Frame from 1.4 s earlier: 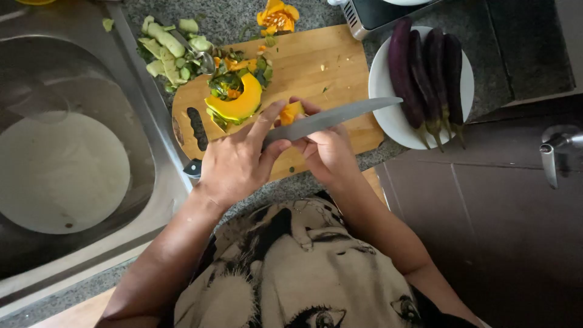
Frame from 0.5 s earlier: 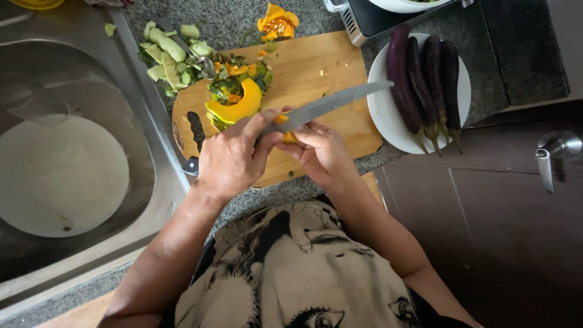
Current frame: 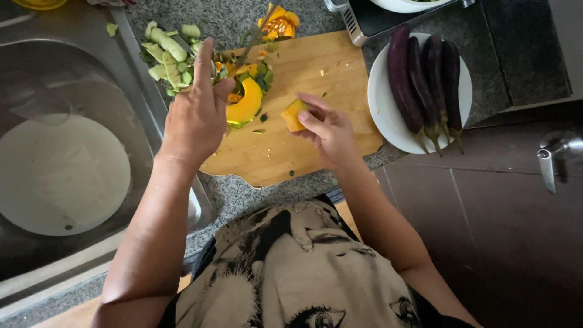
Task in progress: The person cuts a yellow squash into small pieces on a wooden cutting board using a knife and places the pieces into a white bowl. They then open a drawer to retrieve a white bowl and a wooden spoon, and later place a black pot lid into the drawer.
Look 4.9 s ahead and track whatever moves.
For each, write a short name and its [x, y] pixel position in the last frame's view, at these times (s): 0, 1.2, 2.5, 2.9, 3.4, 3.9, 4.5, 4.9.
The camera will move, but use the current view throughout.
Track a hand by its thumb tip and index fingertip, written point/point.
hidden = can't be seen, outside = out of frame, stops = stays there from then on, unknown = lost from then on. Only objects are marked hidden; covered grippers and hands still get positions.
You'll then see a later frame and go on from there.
kitchen knife with black handle: [241, 57] [279, 99] [274, 97] [272, 76] [273, 52] [186, 117] [174, 120] [195, 114]
small yellow squash chunk: [294, 116] [299, 98] [298, 92] [294, 91] outside hidden hidden hidden
curved yellow squash wedge: [247, 104] [247, 104] [247, 104] [247, 104] [247, 104] [247, 104] [218, 111] [263, 70]
left hand: [227, 84]/[203, 42] [261, 145]/[257, 123] [263, 130]/[253, 123] [260, 112]/[254, 101] [266, 94]/[257, 89] [179, 152]/[177, 153] [180, 153]/[161, 136] [194, 151]/[186, 145]
right hand: [303, 117]/[300, 96] [299, 115]/[310, 92] [301, 105]/[298, 70] [295, 103]/[292, 90] outside [286, 111]/[274, 90] [244, 119]/[227, 96] [279, 73]/[276, 57]

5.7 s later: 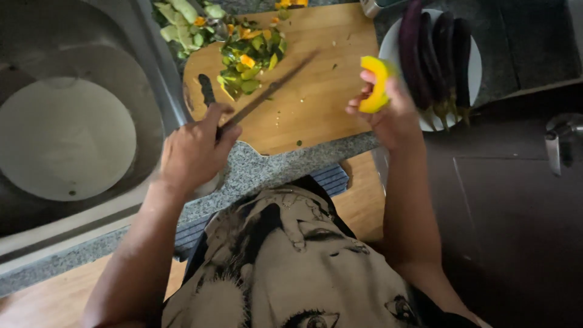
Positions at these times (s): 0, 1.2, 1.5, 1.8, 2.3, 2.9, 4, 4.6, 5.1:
kitchen knife with black handle: [251, 107] [281, 110] [277, 113] [276, 117] [269, 110] [274, 125] [275, 112] [277, 114] [268, 103]
curved yellow squash wedge: [379, 84] [307, 87] [302, 85] [300, 84] [299, 94] [300, 95] [307, 107] stops
left hand: [234, 130]/[226, 111] [263, 152]/[257, 133] [263, 153]/[257, 143] [263, 153]/[255, 145] [257, 141]/[251, 139] [254, 166]/[248, 158] [261, 138]/[255, 131] [259, 147]/[255, 139] [259, 127]/[252, 129]
right hand: [393, 81]/[367, 74] [315, 89]/[311, 69] [311, 86]/[307, 67] [310, 87]/[307, 67] [305, 93]/[308, 77] [305, 92]/[310, 76] [308, 79]/[311, 71] [301, 77]/[308, 68] [314, 76]/[315, 62]

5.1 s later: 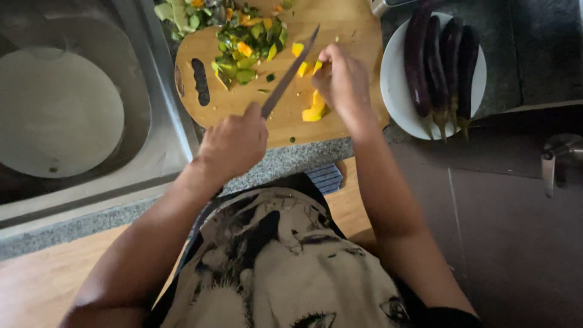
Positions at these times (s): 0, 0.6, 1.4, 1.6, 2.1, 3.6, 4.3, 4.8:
kitchen knife with black handle: [273, 98] [264, 73] [286, 35] [264, 45] [250, 130] [271, 153] [271, 150] [274, 137]
curved yellow squash wedge: [316, 107] [316, 107] [316, 107] [316, 107] [316, 107] [307, 121] [308, 122] [314, 130]
handful of small squash cubes: [303, 62] [299, 51] outside outside hidden hidden hidden hidden
left hand: [262, 123]/[255, 124] [253, 102]/[244, 93] [273, 80]/[260, 74] [255, 88]/[245, 75] [235, 173]/[230, 150] [263, 178]/[245, 181] [267, 173]/[249, 169] [266, 160]/[247, 157]
right hand: [322, 74]/[324, 60] [298, 61]/[296, 46] outside outside [320, 136]/[317, 95] [333, 143]/[326, 100] [327, 136]/[320, 95] [305, 142]/[313, 118]

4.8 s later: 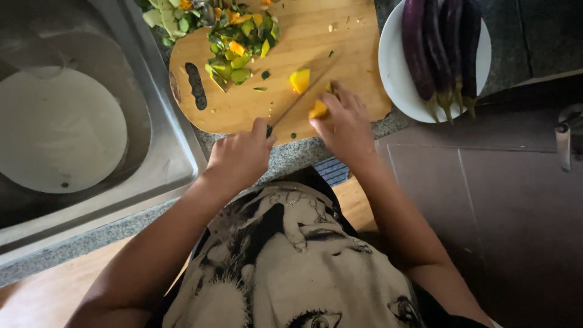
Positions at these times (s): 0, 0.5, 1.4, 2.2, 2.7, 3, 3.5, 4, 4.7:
kitchen knife with black handle: [281, 118] [255, 112] [237, 133] [232, 90] [276, 39] outside outside [218, 68] [225, 107]
curved yellow squash wedge: [320, 107] [310, 111] [289, 121] stops
cut yellow squash pieces: [300, 80] [287, 86] [265, 83] [261, 86] outside outside outside hidden hidden
left hand: [273, 141]/[255, 139] [251, 146]/[234, 142] [233, 162]/[219, 163] [229, 132]/[212, 126] [273, 84]/[262, 99] [318, 46]/[305, 70] [293, 46]/[292, 63] [224, 117]/[216, 112] [217, 150]/[207, 145]
right hand: [312, 121]/[318, 96] [285, 100]/[283, 77] [275, 82]/[270, 77] [275, 88]/[251, 79] [333, 13]/outside outside outside [301, 128]/[269, 113] [290, 65]/[284, 55]

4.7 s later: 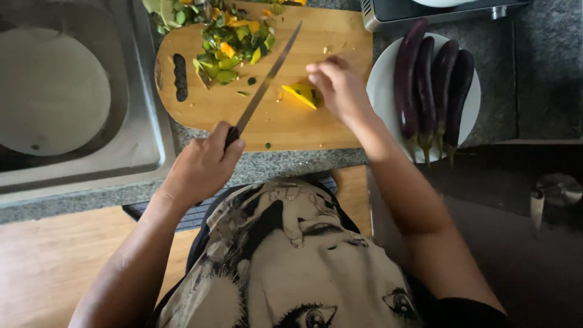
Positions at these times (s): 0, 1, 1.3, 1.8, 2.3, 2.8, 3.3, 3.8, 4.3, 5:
kitchen knife with black handle: [252, 107] [266, 128] [267, 127] [267, 120] [265, 93] [278, 137] [278, 140] [277, 148] stops
curved yellow squash wedge: [302, 95] [305, 91] [303, 92] [310, 94] [317, 114] [324, 111] [321, 110] [319, 107] [319, 106] [313, 107]
left hand: [238, 145]/[228, 139] [251, 159]/[233, 159] [251, 158]/[232, 158] [258, 146]/[237, 148] [253, 126]/[236, 129] [265, 165]/[246, 164] [266, 169]/[246, 165] [267, 174]/[245, 172] [262, 174]/[245, 172] [259, 173]/[242, 172]
right hand: [314, 78]/[311, 68] [319, 93]/[318, 83] [320, 95]/[316, 84] [314, 93]/[312, 89] [312, 97]/[309, 77] [331, 118]/[336, 109] [329, 120]/[333, 105] [325, 112]/[329, 104] [321, 109]/[328, 85] [319, 111]/[322, 86]

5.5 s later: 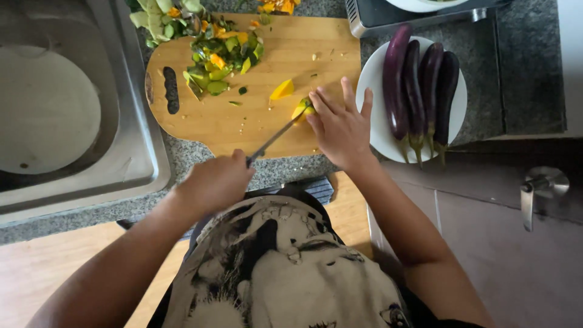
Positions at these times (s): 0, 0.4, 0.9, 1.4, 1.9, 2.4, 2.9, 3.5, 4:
kitchen knife with black handle: [264, 148] [259, 137] [292, 116] [301, 120] [273, 68] [247, 68] [318, 134] [289, 86] [281, 73]
curved yellow squash wedge: [303, 109] [309, 118] [298, 128] [288, 137] [344, 104] [334, 119] [319, 148] [341, 127] [305, 92]
yellow squash sliver: [282, 89] [282, 89] [282, 89] [282, 89] [282, 89] [282, 89] [282, 89] [282, 89] [295, 93]
left hand: [250, 171]/[234, 168] [249, 159]/[235, 160] [261, 131]/[260, 87] [276, 142]/[273, 105] [245, 93]/[250, 84] [223, 80]/[237, 76] [298, 149]/[298, 105] [260, 106]/[259, 98] [263, 76]/[260, 71]
right hand: [307, 113]/[311, 91] [308, 124]/[315, 103] [307, 119]/[301, 108] [296, 128]/[292, 121] [356, 95]/[340, 88] [313, 124]/[313, 111] [309, 128]/[303, 120] [327, 92]/[320, 81] [295, 100]/[300, 84]

